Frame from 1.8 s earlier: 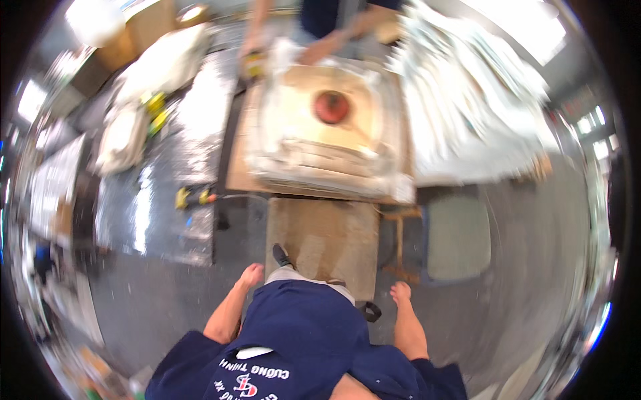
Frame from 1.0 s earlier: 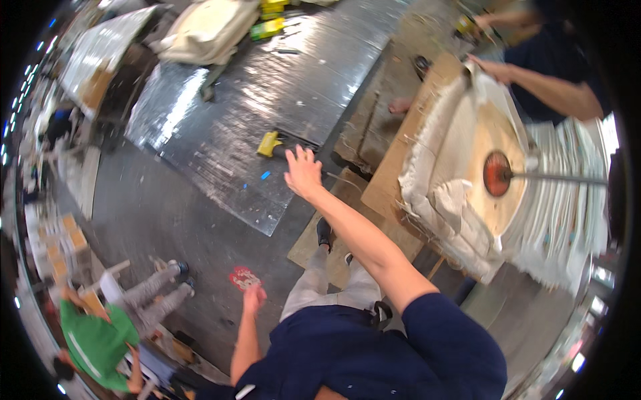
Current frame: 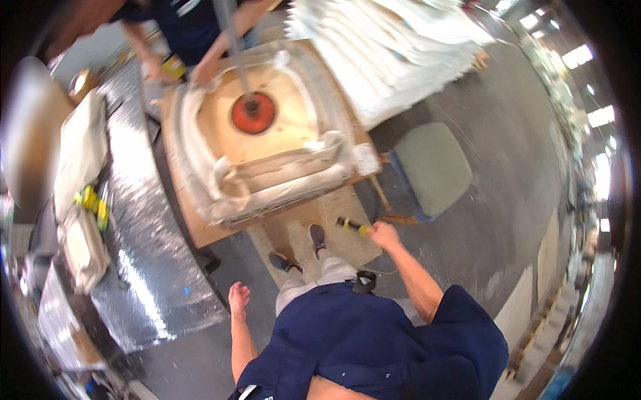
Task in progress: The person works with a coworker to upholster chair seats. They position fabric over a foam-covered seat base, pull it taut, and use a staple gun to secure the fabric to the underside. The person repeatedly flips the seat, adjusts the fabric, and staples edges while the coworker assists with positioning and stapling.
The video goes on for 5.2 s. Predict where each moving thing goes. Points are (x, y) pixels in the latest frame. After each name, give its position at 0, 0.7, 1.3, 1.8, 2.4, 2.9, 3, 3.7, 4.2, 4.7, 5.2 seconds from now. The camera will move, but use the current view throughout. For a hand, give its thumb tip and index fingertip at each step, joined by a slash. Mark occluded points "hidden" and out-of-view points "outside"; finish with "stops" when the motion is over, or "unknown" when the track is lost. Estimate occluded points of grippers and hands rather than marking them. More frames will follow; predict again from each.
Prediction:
yellow and black pneumatic staple gun: (355, 227) (440, 175) stops
left hand: (235, 285)/(239, 283) (257, 275)/(259, 272) (280, 266)/(280, 266) (280, 277)/(282, 275) unknown
right hand: (368, 230)/(373, 230) (405, 208)/(412, 207) (369, 236)/(363, 236) (368, 115)/(363, 111) (342, 164)/(339, 162) (339, 163)/(335, 162) (337, 161)/(333, 159) stops

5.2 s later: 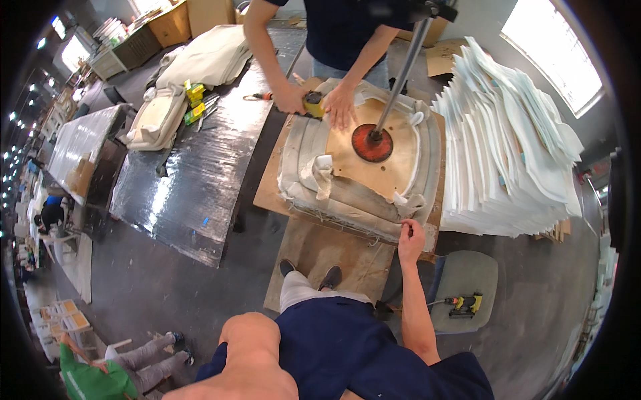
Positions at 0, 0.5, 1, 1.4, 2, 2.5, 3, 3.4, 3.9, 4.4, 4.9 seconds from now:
small blue tool: (204, 221) (204, 221) (201, 216) (209, 217) (207, 214) (211, 222) (267, 280) (270, 260) (255, 231) (249, 215) (242, 195)
left hand: outside (288, 259)/(288, 253) (214, 226)/(209, 222) (215, 227)/(210, 227) (213, 224)/(210, 223) (222, 221)/(220, 222) (277, 274)/(280, 269) (285, 259)/(284, 257) (276, 243)/(275, 241) (253, 228)/(256, 236) (256, 218)/(258, 222)
right hand: (408, 225)/(406, 224) (412, 226)/(411, 224) (348, 267)/(345, 266) (316, 268)/(317, 264) (311, 278)/(314, 273) (309, 261)/(312, 254) (279, 277)/(282, 274) (295, 258)/(294, 258) (289, 235)/(288, 237) (262, 230)/(266, 228) (262, 227)/(264, 224)

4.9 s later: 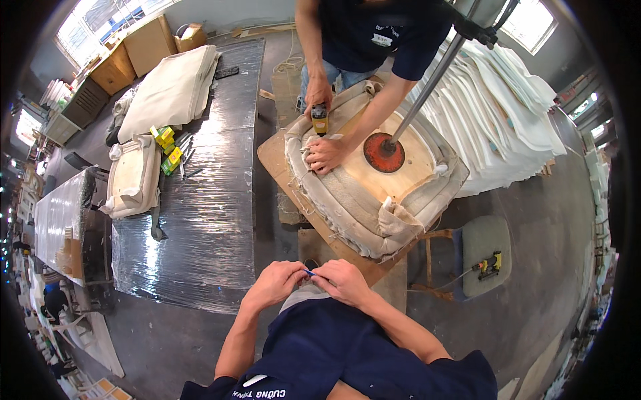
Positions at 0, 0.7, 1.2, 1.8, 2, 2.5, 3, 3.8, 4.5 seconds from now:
small blue tool: (309, 272) (317, 263) (319, 261) stops
left hand: (304, 272)/(305, 274) (311, 264)/(310, 265) (314, 262)/(312, 268) stops
right hand: (315, 279)/(315, 275) (320, 270)/(321, 262) (324, 265)/(325, 260) (323, 264)/(324, 259) (323, 263)/(324, 258) (321, 266)/(323, 261) stops

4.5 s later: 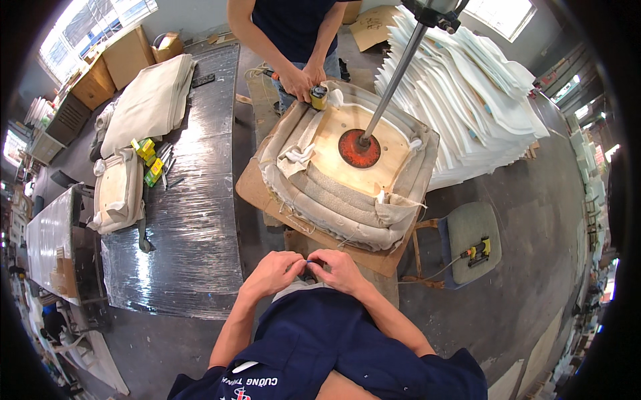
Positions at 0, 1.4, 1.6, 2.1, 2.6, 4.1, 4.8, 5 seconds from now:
small blue tool: (306, 261) (295, 269) (303, 268) (337, 280) (376, 273) hidden hidden hidden
beige upholstered chair seat: (354, 158) (354, 158) (354, 158) (354, 158) (361, 157) (188, 283) (189, 285) (183, 284)
left hand: (302, 262)/(299, 269) (289, 269)/(287, 273) (296, 268)/(293, 273) (329, 243)/(330, 213) (314, 197)/(318, 196) (118, 309)/(114, 307) (198, 301)/(186, 310) (198, 304)/(188, 316)
right hand: (310, 266)/(310, 262) (299, 273)/(301, 269) (304, 273)/(306, 270) (339, 274)/(342, 275) (380, 266)/(381, 271) (206, 211)/(215, 201) (166, 260)/(160, 252) (186, 320)/(183, 319)

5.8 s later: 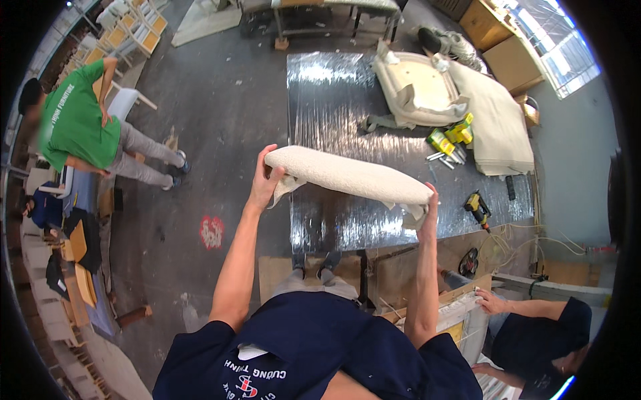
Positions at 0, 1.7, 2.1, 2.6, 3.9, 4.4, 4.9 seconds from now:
beige upholstered chair seat: (349, 176) (441, 208) (453, 228) (450, 226) (504, 230) (507, 234) (503, 251)
right hand: (434, 195)/(426, 184) (443, 223)/(460, 216) (435, 218)/(456, 213) (425, 200)/(448, 191) (473, 252)/(465, 233) (453, 265)/(451, 253) (445, 256)/(441, 249)

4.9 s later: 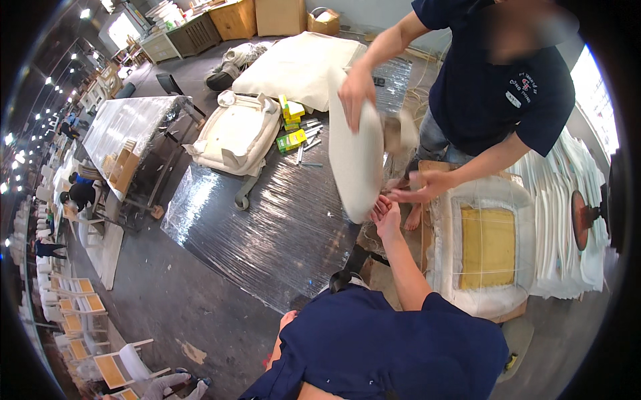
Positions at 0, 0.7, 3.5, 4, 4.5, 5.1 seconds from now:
beige upholstered chair seat: (357, 148) (357, 148) (357, 148) (357, 148) (357, 148) (302, 204)
left hand: (287, 321)/(287, 321) (294, 310)/(293, 309) unknown
right hand: (391, 196)/(383, 196) (351, 275)/(355, 275) (367, 267)/(367, 269) (373, 261)/(373, 262) (388, 250)/(399, 240) (324, 234)/(325, 234)

